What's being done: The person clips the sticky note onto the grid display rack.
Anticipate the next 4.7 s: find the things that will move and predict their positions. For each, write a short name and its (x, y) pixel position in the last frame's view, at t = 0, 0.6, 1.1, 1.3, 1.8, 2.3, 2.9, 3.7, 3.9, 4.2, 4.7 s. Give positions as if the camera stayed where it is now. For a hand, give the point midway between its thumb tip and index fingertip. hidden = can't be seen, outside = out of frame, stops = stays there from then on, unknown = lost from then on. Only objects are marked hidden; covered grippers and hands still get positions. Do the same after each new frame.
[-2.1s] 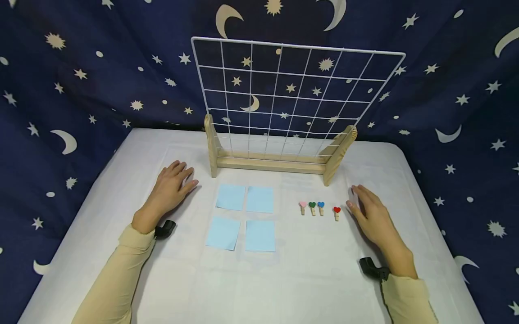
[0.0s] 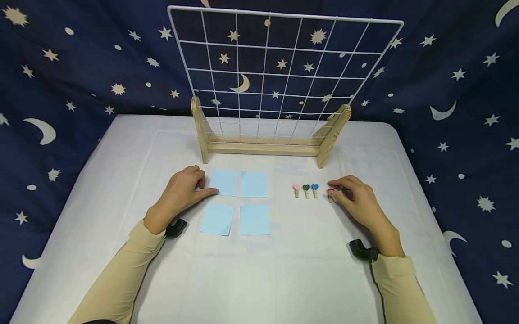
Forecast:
light blue sticky note: (224, 183) (224, 182) (228, 181) (226, 178) (217, 167) (217, 161) (220, 151) (222, 140) stops
red heart clothespin: (331, 193) (331, 193) (332, 193) (333, 192) (334, 186) (315, 186) (281, 169) (252, 134) (247, 129) (236, 123) (227, 120)
left hand: (216, 191) (219, 193) (219, 191) (217, 186) (214, 180) (211, 169) (215, 157) (218, 146) stops
right hand: (340, 189) (340, 193) (341, 193) (342, 193) (343, 186) (328, 185) (292, 166) (263, 131) (256, 124) (244, 118) (237, 116)

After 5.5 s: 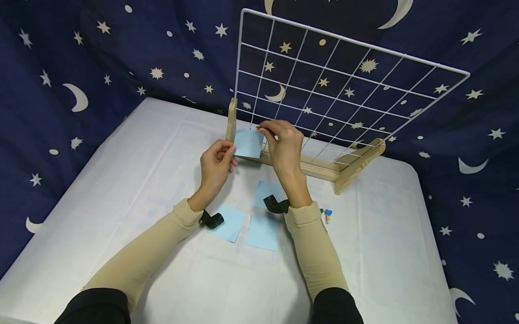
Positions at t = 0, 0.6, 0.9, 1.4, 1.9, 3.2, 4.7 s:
left hand: (243, 147) (243, 148) (243, 148) (244, 146) (244, 145) (238, 153) (232, 197)
right hand: (268, 125) (268, 126) (268, 125) (267, 125) (267, 124) (274, 124) (336, 187)

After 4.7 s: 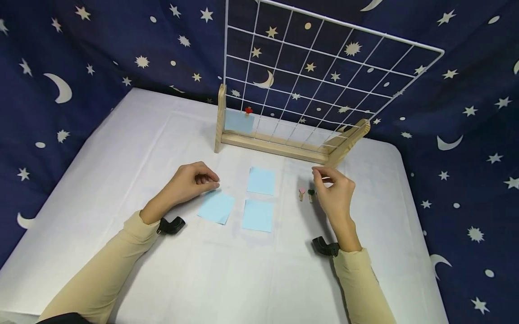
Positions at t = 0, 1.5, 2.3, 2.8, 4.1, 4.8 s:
light blue sticky note: (216, 207) (222, 206) (220, 197) (223, 183) (239, 153) (254, 150)
blue heart clothespin: hidden (324, 196) (325, 195) (323, 195) (325, 184) (312, 155)
left hand: (225, 184) (218, 193) (218, 182) (216, 170) (233, 142) (252, 139)
right hand: (325, 169) (331, 197) (334, 195) (333, 196) (337, 183) (321, 153)

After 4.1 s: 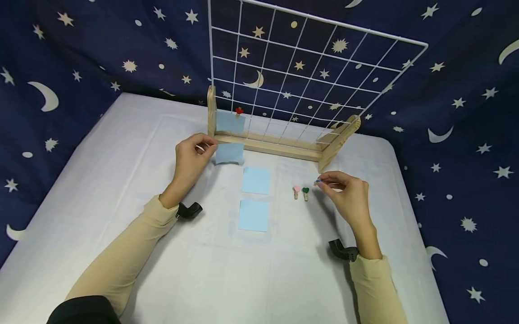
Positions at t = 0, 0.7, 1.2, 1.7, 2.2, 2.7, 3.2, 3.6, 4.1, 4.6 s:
light blue sticky note: (230, 154) (245, 151) (256, 146) (262, 139) (264, 136) (265, 134) stops
blue heart clothespin: (318, 182) (303, 153) (293, 138) (285, 128) (280, 124) stops
left hand: (224, 144) (242, 140) (255, 134) (261, 127) (263, 123) (262, 121) (260, 118) (258, 120) (258, 135) (253, 149)
right hand: (329, 180) (312, 151) (303, 134) (296, 124) (289, 121) (285, 120) (287, 119) (288, 121) (300, 131) (311, 155)

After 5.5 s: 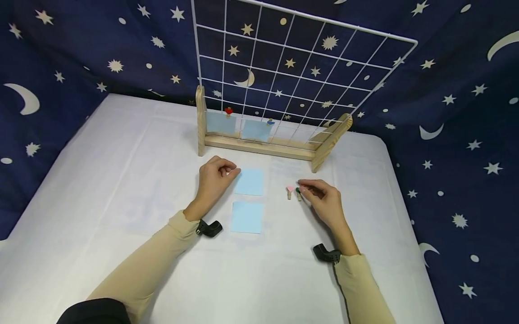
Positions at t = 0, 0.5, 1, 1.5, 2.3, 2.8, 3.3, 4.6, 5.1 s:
light blue sticky note: (249, 182) (249, 182) (250, 181) (249, 180) (251, 179) (254, 173) (264, 168) (286, 151) (291, 144)
green heart clothespin: (298, 193) (299, 190) (302, 191) (304, 192) (305, 193) (306, 188) (308, 170) (308, 133) (307, 129)
left hand: (245, 168) (244, 172) (244, 171) (243, 172) (245, 169) (250, 163) (262, 159) (286, 140) (289, 133)
right hand: (310, 186) (308, 191) (310, 193) (311, 193) (312, 197) (316, 190) (320, 173) (320, 132) (319, 127)

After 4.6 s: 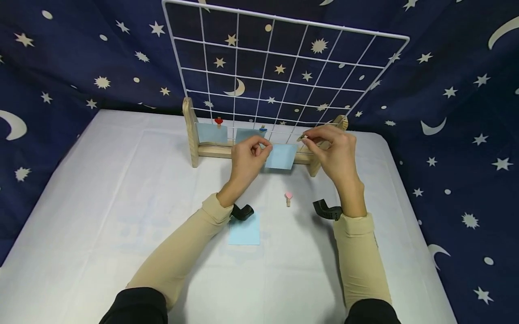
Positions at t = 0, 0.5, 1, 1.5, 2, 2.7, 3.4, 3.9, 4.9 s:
light blue sticky note: (281, 157) (285, 150) (286, 148) stops
left hand: (279, 145) (282, 139) (283, 138) (285, 137) (282, 136) (272, 157) (255, 174) (244, 190) (244, 216)
right hand: (314, 136) (312, 131) (311, 129) (309, 130) (309, 131) (322, 136) (309, 172) (307, 199) (311, 207)

